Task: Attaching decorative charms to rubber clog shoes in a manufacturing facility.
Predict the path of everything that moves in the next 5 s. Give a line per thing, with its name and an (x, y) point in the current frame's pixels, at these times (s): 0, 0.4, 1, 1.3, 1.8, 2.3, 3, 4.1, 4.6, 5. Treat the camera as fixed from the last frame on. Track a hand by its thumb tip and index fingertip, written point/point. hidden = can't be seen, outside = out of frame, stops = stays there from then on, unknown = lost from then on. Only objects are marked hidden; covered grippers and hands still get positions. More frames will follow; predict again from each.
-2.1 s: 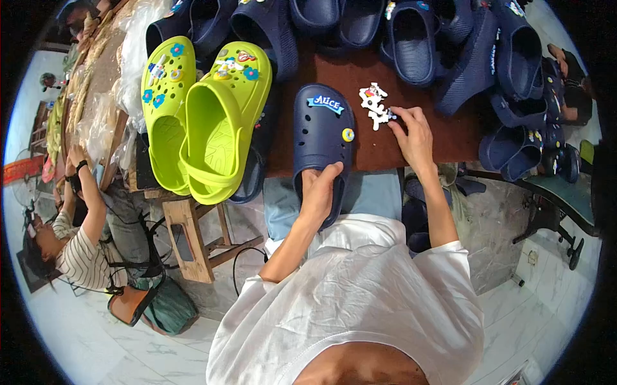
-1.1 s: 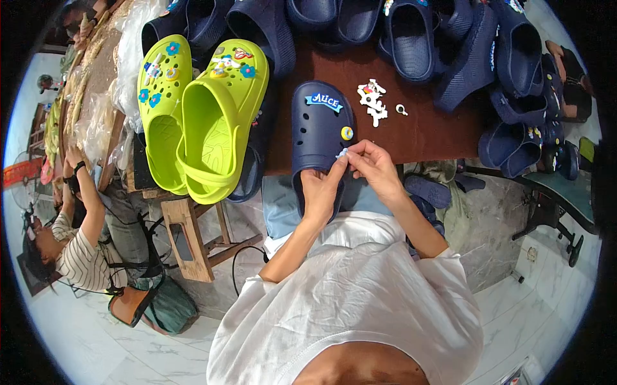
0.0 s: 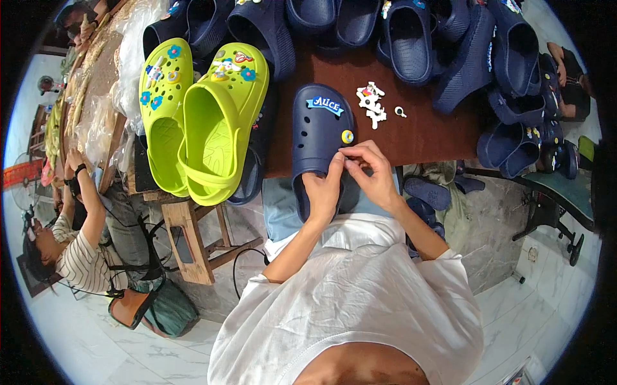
small red and white charm: (400, 112) (400, 112) (400, 112) (401, 111) (372, 133) (344, 147) (343, 151) (342, 150) (344, 152) (342, 157)
right hand: (347, 164)/(343, 150) (344, 160)/(347, 154) (406, 120)/(407, 112) (401, 116)/(406, 108) (378, 134)/(374, 128) (352, 147)/(350, 143) (345, 148)/(356, 134) (343, 151)/(349, 132) (349, 155)/(354, 135) (350, 163)/(353, 142)

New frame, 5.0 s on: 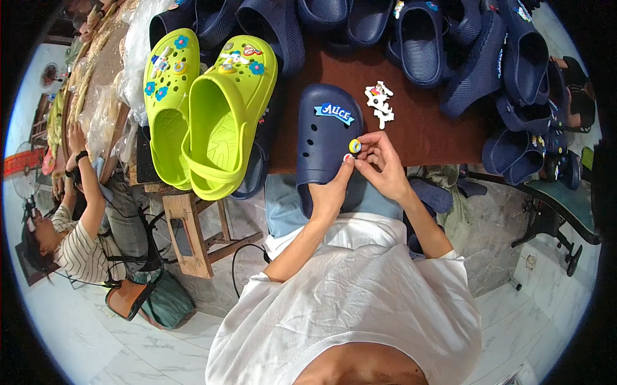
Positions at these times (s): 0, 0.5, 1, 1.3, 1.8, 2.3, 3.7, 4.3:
navy clog with Alice badge: (328, 147) (328, 145) (315, 139) (314, 141) (312, 142) (313, 142) (313, 156) (311, 157)
small red and white charm: (348, 157) (345, 155) (339, 146) (335, 141) (338, 150) (338, 147) hidden hidden
left hand: (351, 159)/(340, 149) (347, 157)/(339, 147) (336, 145)/(326, 136) (333, 146)/(321, 133) (331, 150)/(329, 143) (319, 145)/(329, 141) (346, 165)/(345, 153) (347, 168)/(345, 154)
right hand: (356, 163)/(359, 141) (359, 158)/(361, 141) (361, 138)/(361, 124) (391, 115)/(393, 103) (355, 133)/(354, 126) (377, 92)/(379, 85) (351, 124)/(355, 121) (351, 128)/(360, 120)

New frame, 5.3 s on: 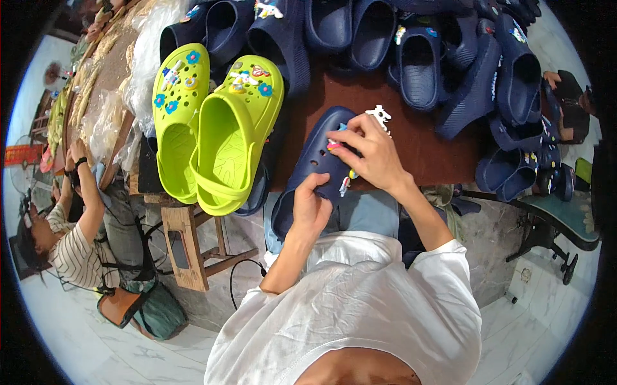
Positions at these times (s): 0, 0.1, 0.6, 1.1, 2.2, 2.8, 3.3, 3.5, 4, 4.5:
navy clog with Alice badge: (315, 166) (314, 166) (322, 168) (322, 169) (321, 170) (323, 169) (322, 169) (323, 169) (326, 170) (329, 171)
pink and yellow cake charm: (334, 145) (328, 144) (320, 145) (320, 144) (332, 144) (330, 141) (334, 143) (332, 141) hidden hidden
left hand: (325, 175)/(331, 155) (320, 175)/(325, 155) (309, 173)/(317, 157) (302, 170)/(313, 157) (321, 166)/(330, 151) (322, 175)/(332, 156) (320, 174)/(332, 151) (319, 173)/(331, 152) (321, 170)/(332, 155) (312, 155)/(322, 153)
right hand: (337, 152)/(335, 137) (329, 151)/(328, 137) (373, 128)/(370, 118) (378, 149)/(388, 133) (337, 153)/(336, 137) (334, 145)/(334, 133) (336, 153)/(335, 136) (332, 148)/(334, 133) (349, 116)/(345, 113) (401, 133)/(405, 122)

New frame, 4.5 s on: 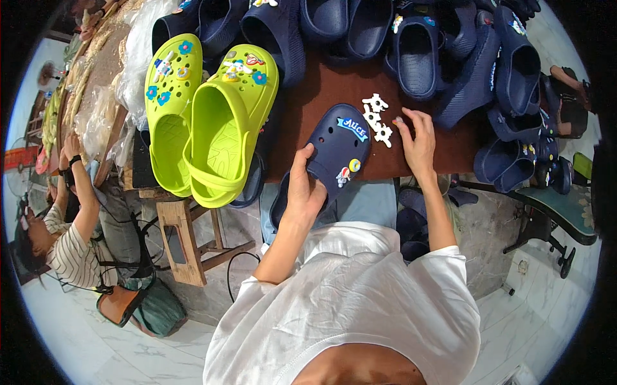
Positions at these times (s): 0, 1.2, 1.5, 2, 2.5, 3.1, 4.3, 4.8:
navy clog with Alice badge: (326, 161) (316, 171) (313, 170) (315, 171) (314, 169) (321, 164) (439, 184) (455, 167)
small pale blue charm: (341, 181) (342, 191) (343, 189) (343, 191) (343, 188) (341, 187) (441, 204) hidden
small red and white charm: (345, 173) (347, 182) (347, 181) (348, 183) (346, 179) (346, 180) (446, 197) hidden
white cartoon dog charm with blue hat: (383, 135) (324, 153) (319, 150) (319, 155) (322, 149) (318, 153) (453, 168) (470, 133)
left hand: (308, 145)/(319, 142) (313, 154)/(324, 148) (326, 153)/(330, 147) (324, 157)/(326, 152) (314, 151)/(325, 146) (300, 156)/(318, 149) (429, 200)/(432, 188) (406, 201)/(411, 188)
right hand: (399, 123)/(403, 112) (334, 152)/(325, 132) (335, 153)/(324, 131) (331, 157)/(324, 141) (340, 152)/(338, 132) (327, 162)/(327, 138) (409, 213)/(426, 195) (456, 178)/(450, 172)

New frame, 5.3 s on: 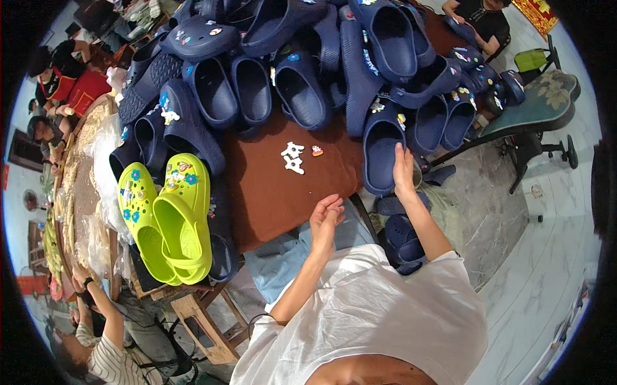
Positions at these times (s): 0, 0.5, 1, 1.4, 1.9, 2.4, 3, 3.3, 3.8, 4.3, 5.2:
plain navy clog: (412, 250) (412, 250) (412, 250) (423, 253) (439, 209) (315, 165) (250, 203) (246, 203) (247, 203) (248, 203) (251, 213)
pink and yellow cake charm: (317, 151) (317, 151) (317, 151) (317, 151) (317, 151) (317, 151) (317, 151) (317, 151) (318, 152) (289, 160) (269, 179)
left hand: (336, 208)/(336, 196) (318, 200)/(317, 190) (271, 207)/(268, 196) (276, 209)/(274, 200) (270, 212)/(268, 201) (263, 219)/(262, 210) (261, 235)/(257, 224) (265, 225)/(257, 212) (250, 199)/(256, 193) (251, 194)/(252, 176) (269, 210)/(266, 193)
right hand: (398, 144)/(399, 142) (401, 137)/(396, 134) (425, 202)/(425, 207) (398, 258)/(404, 253) (425, 202)/(432, 205) (333, 240)/(323, 235) (290, 258)/(282, 255) (289, 233)/(282, 228) (319, 154)/(317, 143) (290, 160)/(293, 155) (267, 176)/(267, 171)

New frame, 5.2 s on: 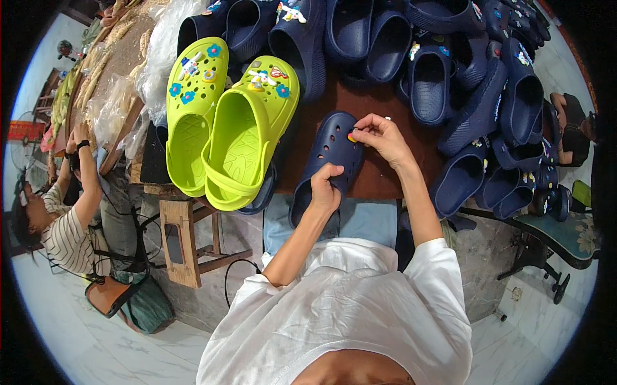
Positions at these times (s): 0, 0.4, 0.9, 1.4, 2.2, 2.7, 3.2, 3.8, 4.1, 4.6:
pink and yellow cake charm: (353, 138) (354, 140) (356, 144) (356, 160) (351, 169) (351, 167) (350, 163) (351, 168) (350, 167) (356, 174)
white long-eared dog charm: (382, 139) (382, 139) (382, 139) (382, 139) (382, 139) (382, 139) (382, 139) (382, 139) (385, 133) (354, 139)
left hand: (336, 168)/(340, 148) (338, 171)/(342, 155) (345, 179)/(350, 169) (331, 162)/(336, 151) (330, 156)/(336, 150) (327, 155)/(335, 151) (324, 153)/(334, 150) (322, 156)/(330, 146) (321, 158)/(331, 143) (334, 172)/(339, 150)
right hand: (353, 134)/(355, 129) (354, 136)/(359, 134) (356, 141)/(361, 139) (360, 157)/(361, 154) (355, 166)/(358, 162) (351, 167)/(355, 159) (346, 167)/(353, 165) (377, 149)/(388, 137) (384, 140)/(388, 134) (360, 143)/(362, 137)

